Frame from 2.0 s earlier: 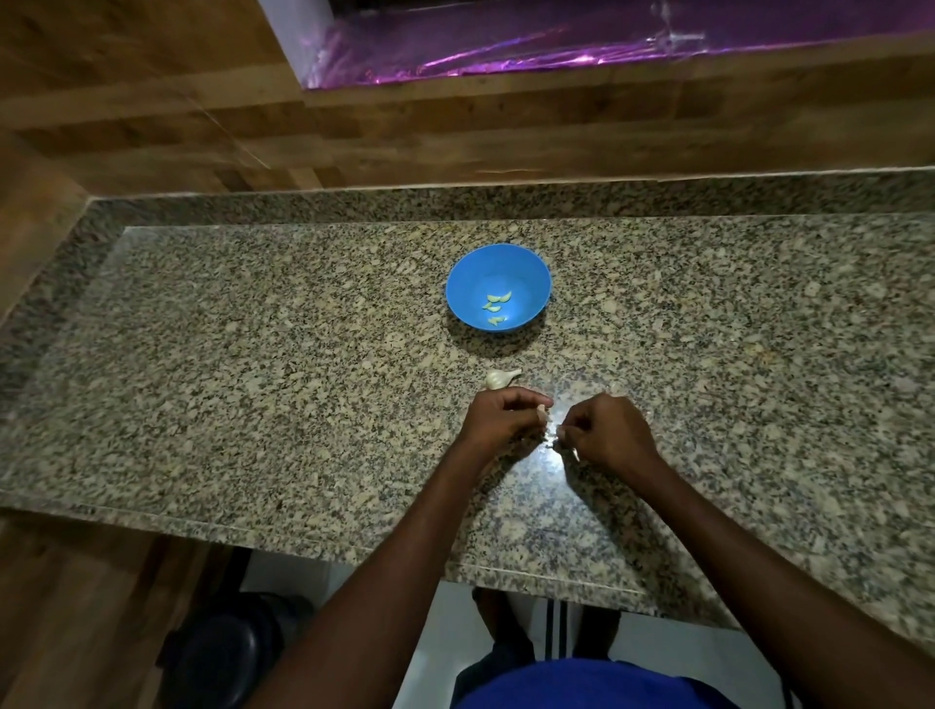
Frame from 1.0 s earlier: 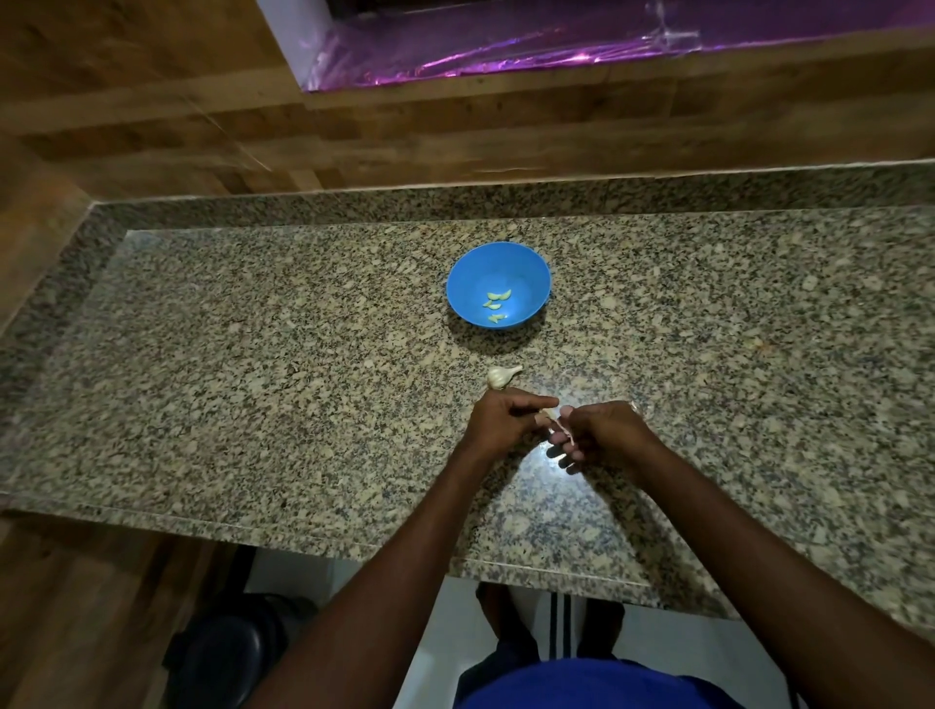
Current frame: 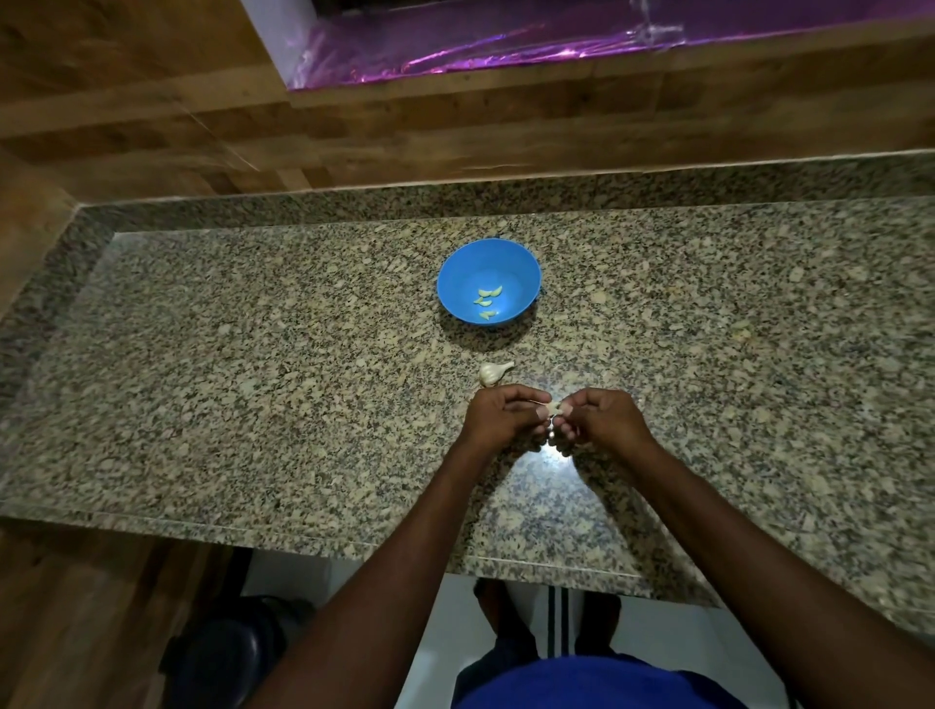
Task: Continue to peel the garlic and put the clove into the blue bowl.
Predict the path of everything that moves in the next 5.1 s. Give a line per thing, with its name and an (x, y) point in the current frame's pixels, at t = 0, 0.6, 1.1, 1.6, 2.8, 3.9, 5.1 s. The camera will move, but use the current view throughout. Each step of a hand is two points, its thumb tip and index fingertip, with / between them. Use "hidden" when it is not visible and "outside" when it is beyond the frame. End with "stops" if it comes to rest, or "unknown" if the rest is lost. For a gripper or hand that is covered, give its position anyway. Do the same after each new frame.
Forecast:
garlic clove: (554, 411) (554, 411) (555, 417) (556, 415) (557, 391) (540, 397) (540, 386)
left hand: (545, 415)/(545, 405) (556, 419)/(551, 408) (551, 417)/(553, 408) (548, 411)/(555, 404) (554, 392)/(553, 392) (541, 393)/(541, 395) (594, 445)/(575, 414)
right hand: (566, 414)/(564, 418) (557, 415)/(562, 424) (565, 424)/(570, 429) (564, 426)/(560, 432) (561, 414)/(572, 418) (578, 406)/(575, 415) (656, 423)/(646, 408)

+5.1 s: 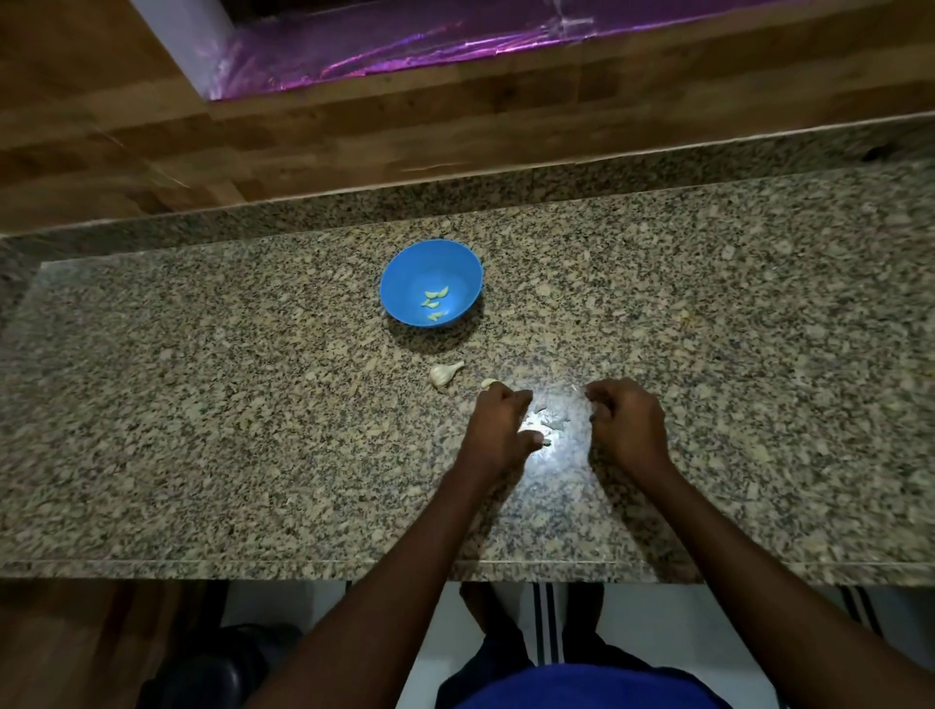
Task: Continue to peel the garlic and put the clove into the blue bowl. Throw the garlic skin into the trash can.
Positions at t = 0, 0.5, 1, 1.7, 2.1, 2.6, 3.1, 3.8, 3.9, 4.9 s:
papery garlic skin scraps: (544, 425) (544, 425) (507, 443) (524, 434) (539, 431) (295, 526) outside outside outside outside
left hand: (545, 437)/(526, 408) (499, 442)/(509, 443) (491, 436)/(498, 434) (501, 455)/(510, 452) (534, 418)/(539, 416) (349, 476)/(351, 465) outside outside outside outside
right hand: (603, 409)/(593, 396) (555, 439)/(561, 436) (544, 452)/(545, 456) (579, 426)/(572, 437) (590, 425)/(590, 425) (424, 446)/(421, 445) outside outside outside outside

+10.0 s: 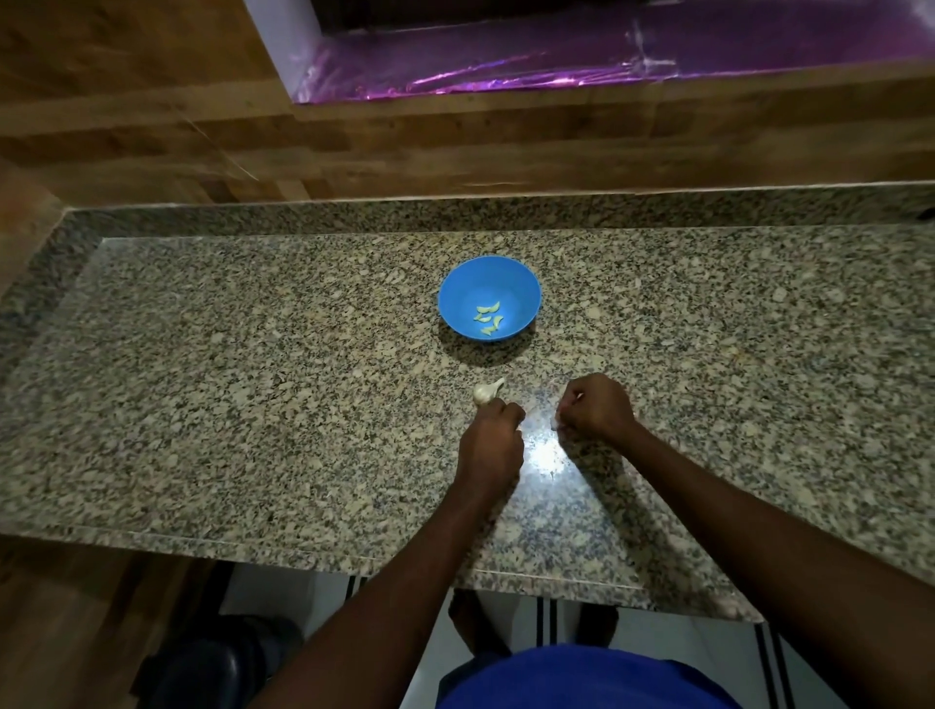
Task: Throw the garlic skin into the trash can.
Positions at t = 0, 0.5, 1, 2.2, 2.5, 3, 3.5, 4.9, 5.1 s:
left hand: (511, 433)/(519, 420) (504, 438)/(517, 413) (524, 454)/(517, 424) (546, 424)/(548, 426) (551, 421)/(553, 418) (542, 425)/(548, 421) (528, 426)/(536, 423) (551, 411)/(552, 402) (546, 405)/(550, 397)
right hand: (566, 413)/(565, 420) (549, 405)/(554, 400) (563, 417)/(564, 418) (563, 432)/(562, 431) (566, 422)/(568, 428) (560, 417)/(560, 428) (553, 425)/(558, 437) (566, 420)/(555, 419) (560, 414)/(556, 421)

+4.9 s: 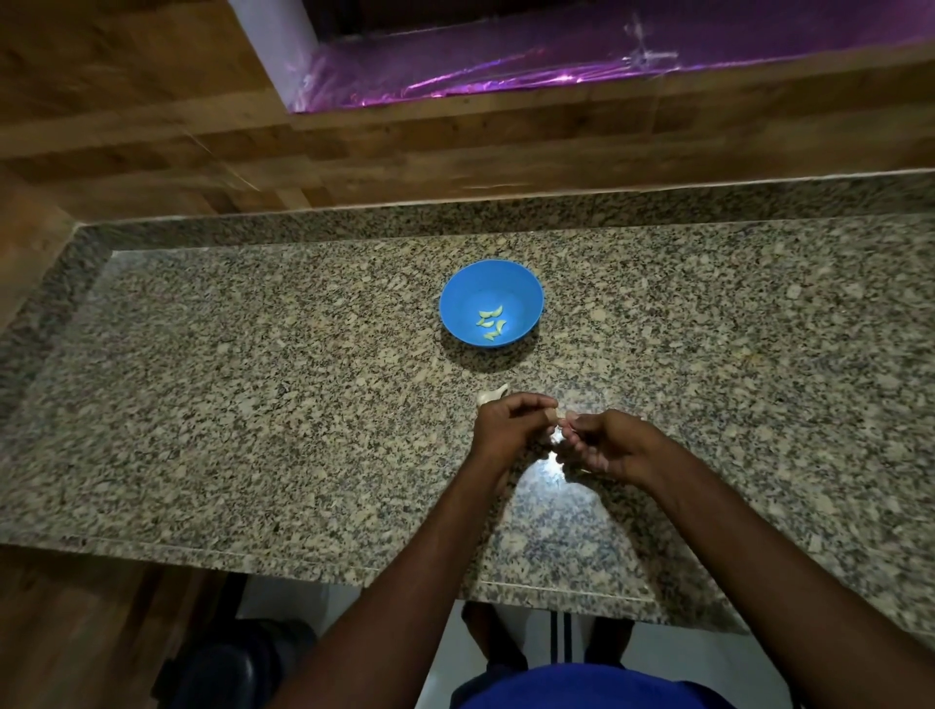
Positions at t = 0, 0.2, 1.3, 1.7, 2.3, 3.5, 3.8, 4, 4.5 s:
garlic clove: (558, 415) (554, 412) (555, 405) (548, 392) (563, 397) stops
papery garlic skin scraps: hidden hidden (571, 430) (593, 429) (614, 445) (591, 417) stops
left hand: (554, 419)/(555, 409) (550, 412)/(553, 404) (548, 406)/(561, 401) (530, 404)/(547, 403) (570, 473)/(575, 467) (536, 413)/(550, 407) (555, 401)/(555, 405) (570, 392)/(556, 400) (555, 394)/(556, 400)
right hand: (570, 427)/(559, 427) (564, 421)/(560, 428) (578, 438)/(578, 439) (598, 436)/(594, 436) (628, 457)/(634, 462) (599, 422)/(591, 423) stops

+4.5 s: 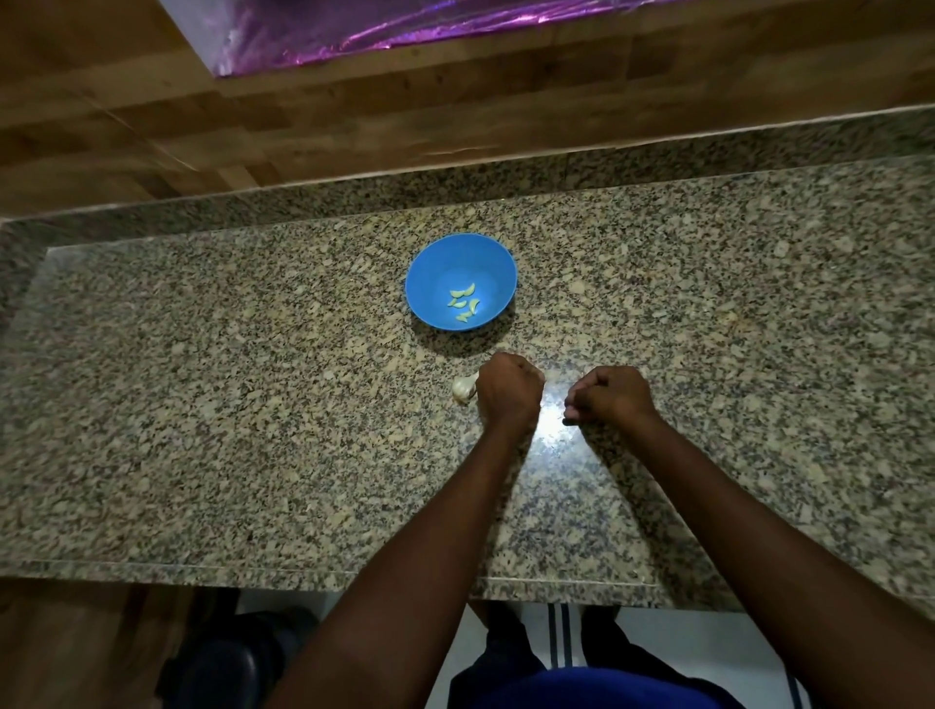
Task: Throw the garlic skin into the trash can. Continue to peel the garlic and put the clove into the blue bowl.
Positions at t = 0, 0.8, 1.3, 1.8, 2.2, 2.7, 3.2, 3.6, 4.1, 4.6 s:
papery garlic skin scraps: (570, 401) (560, 399) (535, 421) (279, 526) outside outside outside hidden hidden hidden
left hand: (535, 376)/(536, 382) (522, 420)/(524, 425) (492, 437)/(502, 441) (260, 557)/(255, 548) outside outside outside outside outside outside
right hand: (577, 405)/(576, 405) (567, 404)/(565, 404) (543, 426)/(542, 428) (304, 518)/(299, 518) outside outside outside (172, 695)/(169, 692) (165, 697)/(168, 698) outside

